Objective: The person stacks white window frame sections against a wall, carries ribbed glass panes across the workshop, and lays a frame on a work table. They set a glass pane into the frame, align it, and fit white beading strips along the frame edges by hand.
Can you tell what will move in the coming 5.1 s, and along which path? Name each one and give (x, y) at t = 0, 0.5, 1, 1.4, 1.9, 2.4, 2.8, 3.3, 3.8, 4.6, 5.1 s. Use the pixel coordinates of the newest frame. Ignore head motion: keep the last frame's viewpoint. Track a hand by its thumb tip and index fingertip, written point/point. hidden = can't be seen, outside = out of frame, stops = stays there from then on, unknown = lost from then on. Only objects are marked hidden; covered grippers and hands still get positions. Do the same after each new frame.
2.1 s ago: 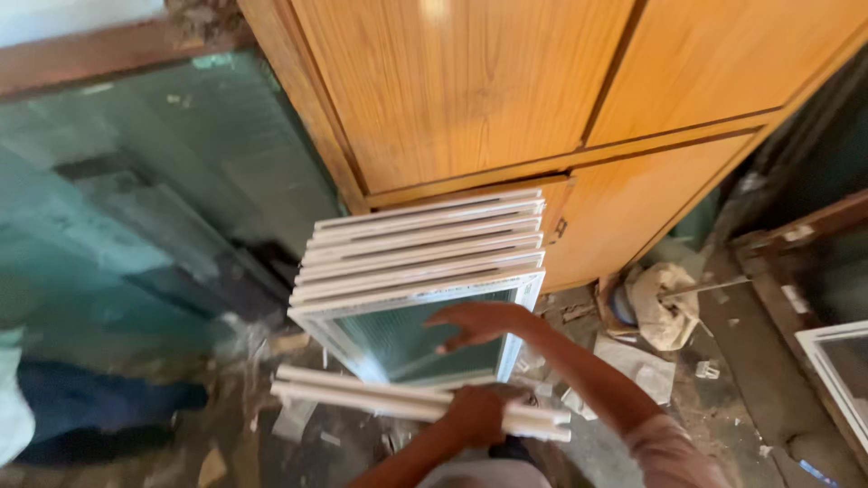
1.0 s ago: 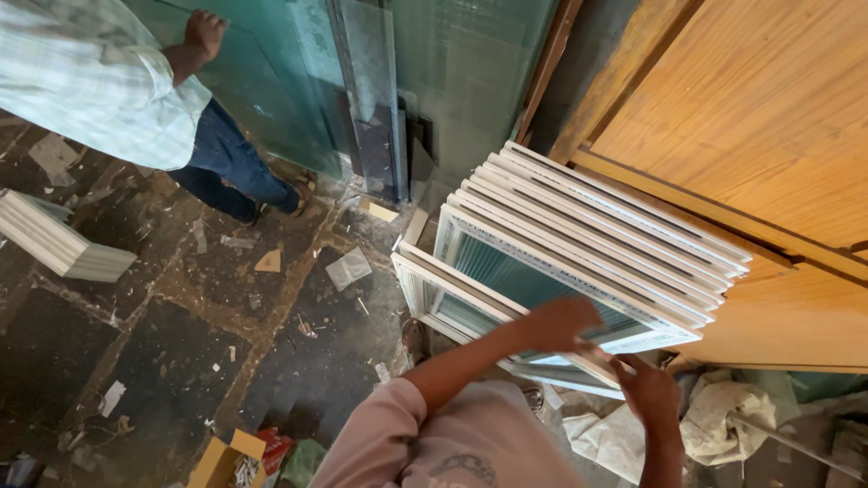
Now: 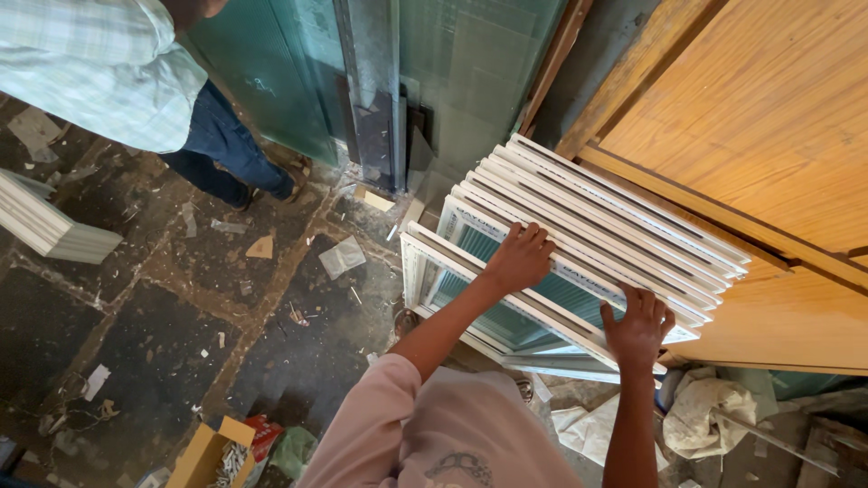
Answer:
left hand: (548, 260)/(546, 248) (555, 262)/(547, 249) (557, 264)/(549, 250) (560, 266)/(551, 247) (560, 251)/(550, 248) (562, 246)/(553, 244) (567, 235)/(555, 239) (570, 235)/(557, 240) (572, 235)/(559, 239) (556, 266)/(549, 257) (561, 253)/(552, 249)

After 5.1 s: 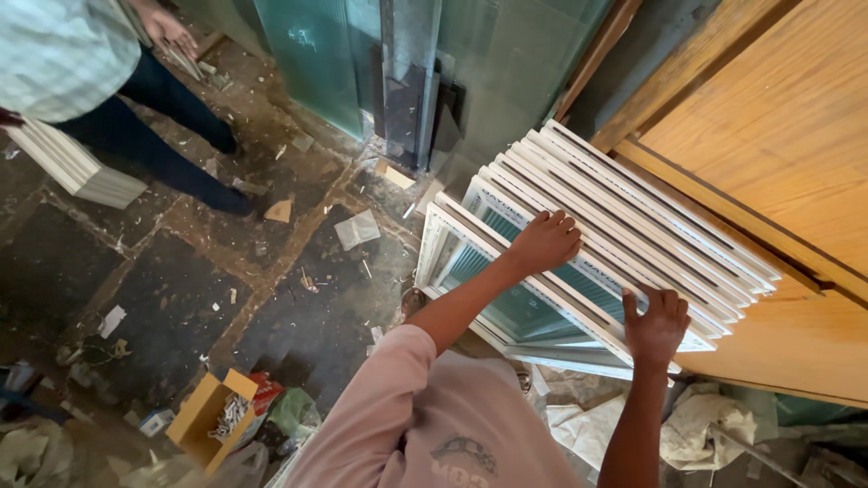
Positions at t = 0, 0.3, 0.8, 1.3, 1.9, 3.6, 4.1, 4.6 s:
pair of empty white window frames: (529, 298) (529, 298) (529, 298) (529, 298) (529, 298) (383, 200) (289, 201) (260, 186)
white window frame with glass: (563, 282) (566, 283) (560, 292) (549, 294) (557, 285) stops
left hand: (579, 242)/(571, 238) (582, 245)/(571, 242) (580, 246)/(573, 241) (590, 229)/(575, 235) (565, 258)/(571, 242) (427, 149)/(426, 149) unknown
right hand: (624, 290)/(642, 288) (628, 289)/(638, 289) (624, 290)/(640, 288) (640, 276)/(644, 293) (618, 311)/(658, 295) (420, 212)/(439, 220) (278, 221)/(319, 221) (251, 173)/(275, 172)

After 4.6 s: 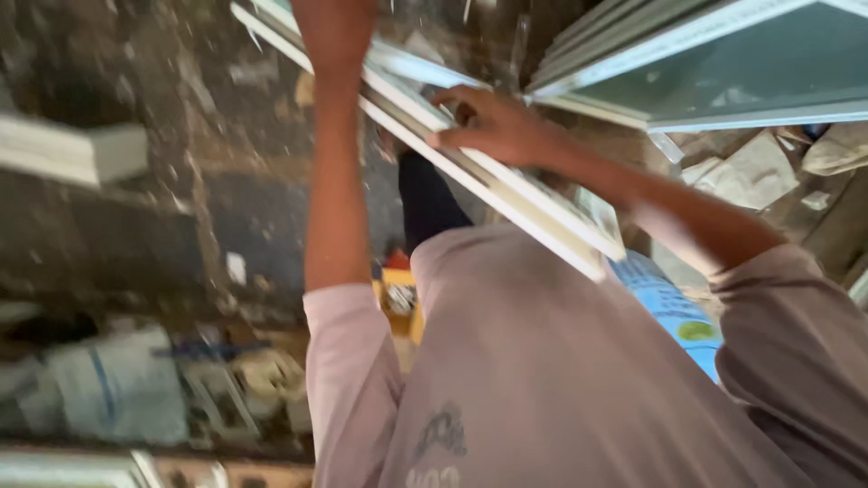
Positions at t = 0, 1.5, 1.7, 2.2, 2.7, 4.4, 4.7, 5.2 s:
pair of empty white window frames: (434, 136) (436, 152) (409, 109) (306, 9) outside outside stops
right hand: (445, 136)/(440, 104) (475, 146)/(453, 135) (426, 98)/(418, 91) (412, 51)/(426, 61) outside/(404, 1) outside unknown

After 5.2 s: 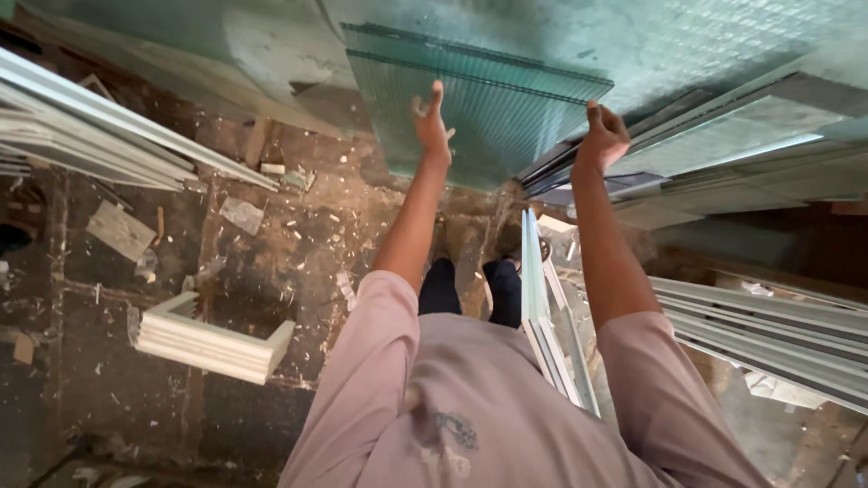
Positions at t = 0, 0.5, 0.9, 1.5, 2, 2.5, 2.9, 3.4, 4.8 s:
ribbed green glass panes: (464, 119) (467, 152) (448, 198) (450, 212) (453, 211) (451, 219) (447, 222) (437, 222) (451, 213)
left hand: (434, 63)/(410, 79) (439, 153)/(421, 151) (450, 193)/(433, 177) (445, 219)/(440, 200) (446, 216)/(439, 201) (445, 228)/(444, 213) (439, 234)/(435, 218) (447, 240)/(445, 226) (459, 226)/(460, 211)
right hand: (597, 56)/(601, 66) (577, 129)/(586, 142) (558, 223)/(567, 215) (588, 144)/(602, 125) (558, 87)/(573, 56) (539, 108)/(570, 94) (538, 185)/(546, 171) (529, 259)/(533, 239) (494, 89)/(506, 33)

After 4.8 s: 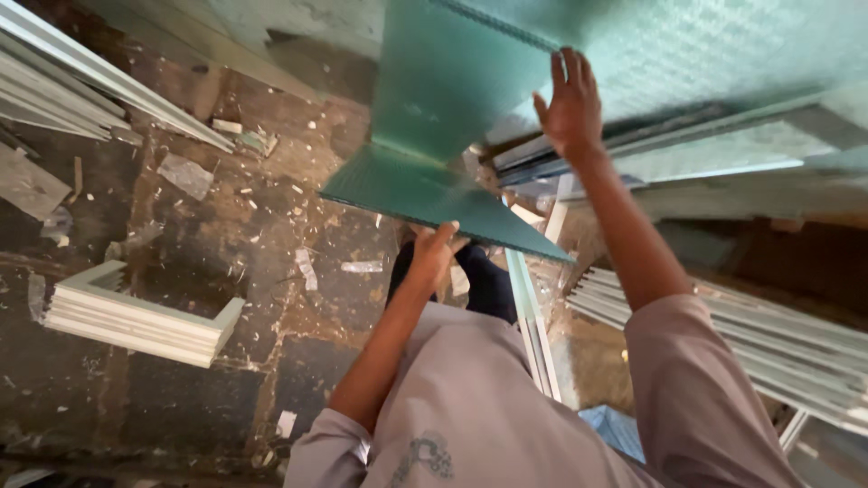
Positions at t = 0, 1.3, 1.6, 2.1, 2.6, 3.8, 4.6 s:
left hand: (458, 218)/(457, 201) (453, 228)/(440, 208) (453, 232)/(451, 215) (449, 240)/(444, 219) (451, 236)/(448, 219) (446, 217)/(426, 209) (447, 208)/(445, 200)
right hand: (522, 80)/(548, 21) (503, 160)/(512, 161) (496, 221)/(499, 215) (487, 244)/(494, 232) (486, 242)/(492, 230) (507, 135)/(529, 87) (495, 104)/(545, 15)

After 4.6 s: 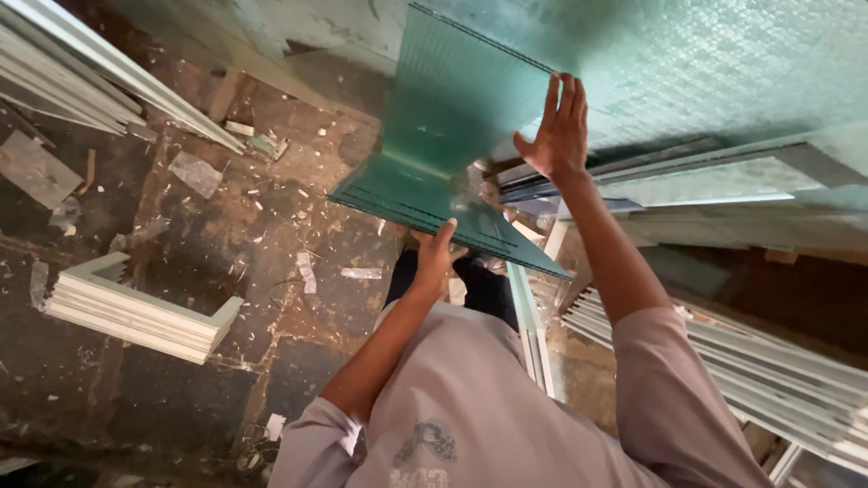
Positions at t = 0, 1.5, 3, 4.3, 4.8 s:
ribbed green glass panes: (434, 210) (421, 195) (429, 169) (505, 129) (505, 127)
left hand: (454, 219)/(452, 212) (451, 222)/(450, 214) (474, 158)/(459, 161) (523, 58)/(496, 69) (526, 47)/(496, 54)
right hand: (505, 124)/(556, 46) (493, 227)/(496, 221) (488, 194)/(507, 165) (536, 120)/(558, 97) (548, 104)/(579, 73)

